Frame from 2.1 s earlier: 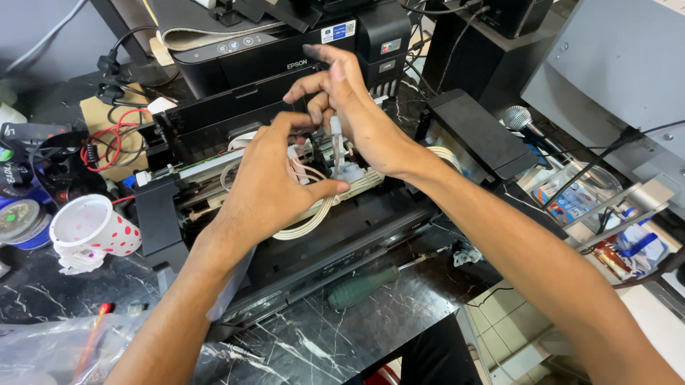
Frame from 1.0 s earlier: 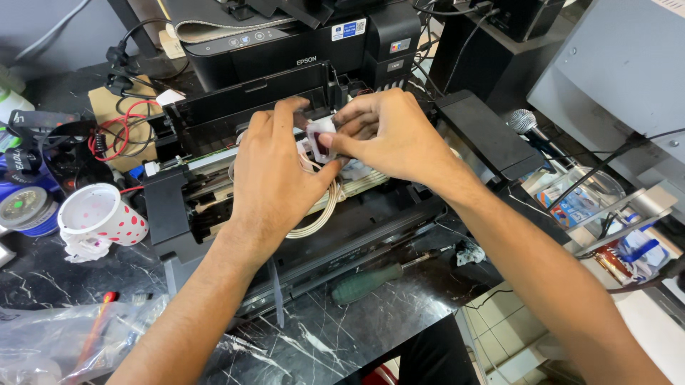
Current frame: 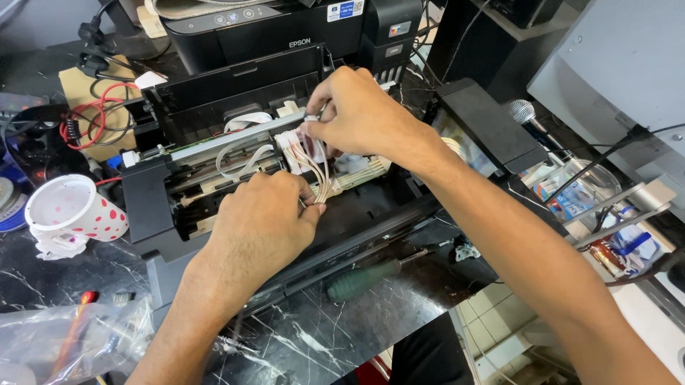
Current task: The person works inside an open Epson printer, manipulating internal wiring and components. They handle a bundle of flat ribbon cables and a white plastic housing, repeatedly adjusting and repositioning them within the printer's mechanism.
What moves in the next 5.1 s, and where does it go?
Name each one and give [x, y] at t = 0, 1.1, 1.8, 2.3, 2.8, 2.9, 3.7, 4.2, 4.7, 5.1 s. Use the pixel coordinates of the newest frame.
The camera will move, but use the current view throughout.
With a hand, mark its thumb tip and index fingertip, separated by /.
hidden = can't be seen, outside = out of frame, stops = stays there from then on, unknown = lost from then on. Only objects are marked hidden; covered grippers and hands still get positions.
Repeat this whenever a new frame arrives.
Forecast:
left hand: [318, 209]/[305, 209] [313, 207]/[313, 204] [312, 208]/[309, 203] [307, 204]/[306, 201] [312, 208]/[311, 206] [310, 208]/[311, 204] [311, 205]/[308, 192] [311, 205]/[310, 201] stops
right hand: [302, 130]/[310, 125] [304, 127]/[303, 141] [307, 136]/[304, 131] [324, 139]/[319, 146] [329, 141]/[315, 147] [329, 136]/[311, 147] [294, 142]/[332, 116] [296, 138]/[329, 126] [302, 132]/[339, 129] [345, 181]/[350, 145]

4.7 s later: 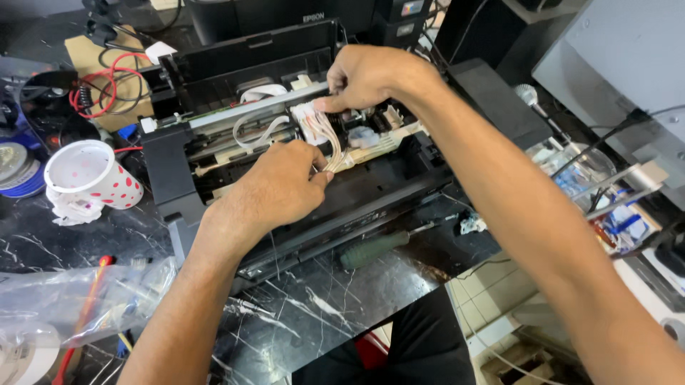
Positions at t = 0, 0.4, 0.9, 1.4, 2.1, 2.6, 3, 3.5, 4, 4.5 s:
white ink damper with blue ink: [363, 137] [361, 135] [364, 131] [370, 103] [351, 97] [332, 96] [319, 95] [347, 97] [327, 105] [323, 112]
bundle of cream ink tubes: [334, 160] [335, 160] [335, 162] [339, 159] [334, 171] [322, 176] [337, 167] [346, 155] [339, 157] [337, 159]
left hand: [328, 175]/[324, 173] [325, 183]/[323, 177] [325, 176]/[322, 172] [330, 175]/[328, 173] [331, 120]/[318, 102] [324, 98]/[318, 109] [329, 112]/[314, 120] [347, 169]/[335, 181] [336, 172]/[330, 184] [327, 172]/[323, 173]
right hand: [314, 108]/[352, 105] [357, 156]/[361, 122] [372, 135]/[372, 112] [382, 115]/[386, 78] [358, 121]/[374, 89] [324, 140]/[348, 84] [353, 137]/[331, 81] [348, 97]/[365, 79] [332, 108]/[345, 114] [335, 116]/[330, 113]

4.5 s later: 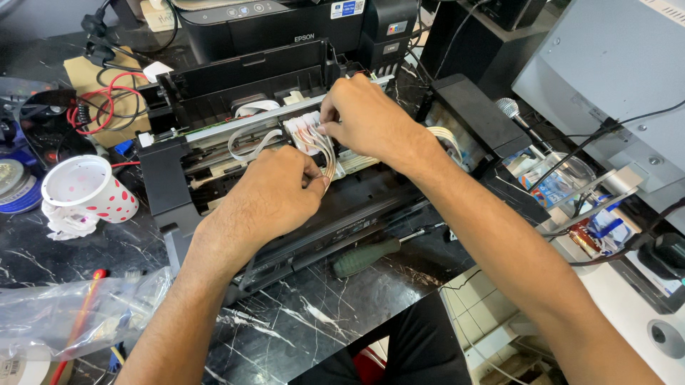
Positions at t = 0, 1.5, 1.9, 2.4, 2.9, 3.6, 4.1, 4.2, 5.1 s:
bundle of cream ink tubes: [330, 168] [321, 155] [317, 147] [315, 153] [317, 153] [316, 160] [319, 162] stops
left hand: [321, 180]/[317, 181] [313, 163]/[324, 152] [320, 149]/[323, 136] [316, 156]/[318, 144] [320, 154]/[329, 146] [320, 163]/[323, 151] [318, 167]/[320, 159] [317, 172]/[314, 162] [315, 171]/[322, 160]
right hand: [328, 128]/[323, 125] [332, 145]/[334, 138] [335, 148]/[327, 137] [333, 137]/[325, 131] [333, 143]/[328, 142] [333, 141]/[327, 145] [335, 140]/[330, 148] [335, 141]/[327, 147] [334, 141]/[327, 141]

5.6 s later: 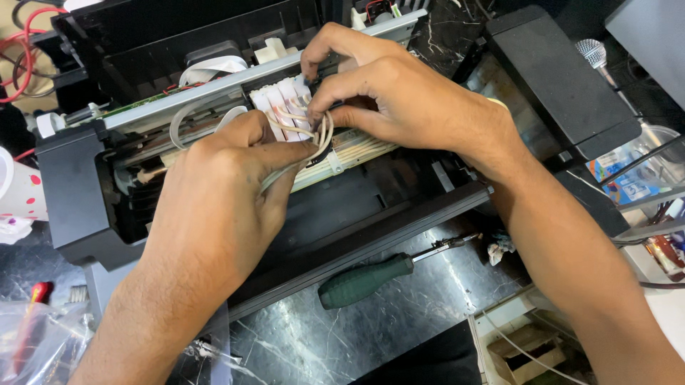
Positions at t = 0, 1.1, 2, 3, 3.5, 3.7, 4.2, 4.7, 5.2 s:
bundle of cream ink tubes: [318, 149] [323, 145] [328, 147] [308, 143] [306, 139] [302, 135] [297, 133] [301, 145] [306, 143]
left hand: [295, 167]/[316, 153] [283, 188]/[309, 162] [291, 183]/[315, 146] [294, 157]/[296, 141] [289, 152]/[291, 146] [288, 148]/[296, 134] [294, 146]/[296, 135] [300, 158]/[307, 141] [298, 158]/[310, 135]
right hand: [319, 121]/[312, 121] [345, 114]/[332, 132] [367, 114]/[330, 125] [341, 141]/[321, 126] [326, 120]/[319, 121] [329, 154]/[320, 127] [322, 118]/[316, 122] [326, 123]/[319, 128] [326, 124]/[323, 128]

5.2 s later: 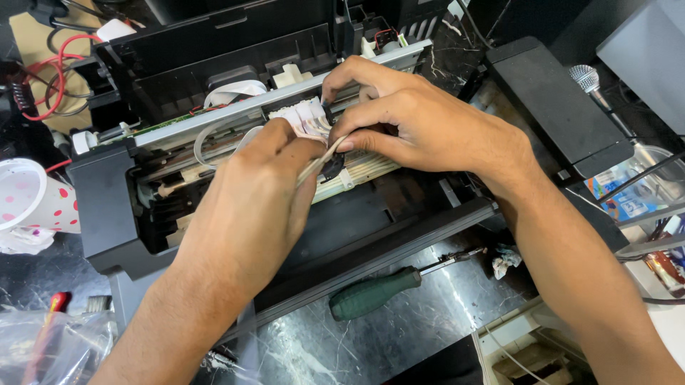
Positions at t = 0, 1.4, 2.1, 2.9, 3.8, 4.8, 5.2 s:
bundle of cream ink tubes: [320, 161] [316, 167] [316, 169] [319, 195] [327, 165] [326, 177] [326, 176]
left hand: [312, 176]/[324, 154] [311, 177]/[317, 160] [312, 177]/[317, 170] [330, 224]/[317, 188] [325, 210]/[313, 184] [325, 203]/[327, 168] [319, 217]/[317, 184]
right hand: [340, 144]/[336, 148] [342, 146]/[339, 150] [338, 156]/[339, 149] [363, 136]/[347, 148] [368, 140]/[343, 146] [376, 140]/[353, 150] [380, 157]/[349, 157]

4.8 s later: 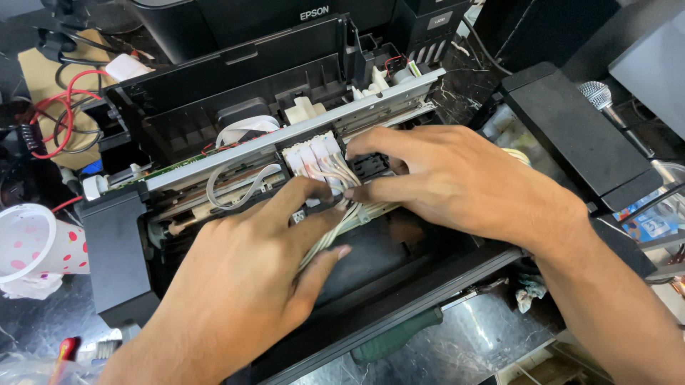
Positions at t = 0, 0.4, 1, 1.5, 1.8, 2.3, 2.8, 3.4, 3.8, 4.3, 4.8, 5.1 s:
bundle of cream ink tubes: [340, 222] [340, 221] [341, 220] [353, 203] [351, 199] [350, 200] [344, 197] [347, 195] [345, 198] stops
left hand: [340, 252]/[341, 213] [334, 264]/[330, 228] [324, 253]/[319, 241] [333, 235]/[328, 239] [340, 235]/[345, 223] [326, 235]/[330, 231] [316, 247]/[346, 211] [312, 251]/[345, 209] [321, 239]/[349, 215] [326, 244]/[336, 238] [317, 244]/[334, 228] [318, 240]/[315, 239]
right hand: [391, 181]/[368, 193] [395, 199]/[364, 201] [397, 208]/[361, 201] [369, 182]/[365, 184] [397, 160]/[367, 179] [417, 163]/[365, 182] [394, 177]/[355, 187] [402, 178]/[365, 194] [399, 177]/[370, 192] [396, 177]/[367, 198] [389, 196]/[366, 207] [398, 211]/[370, 208]

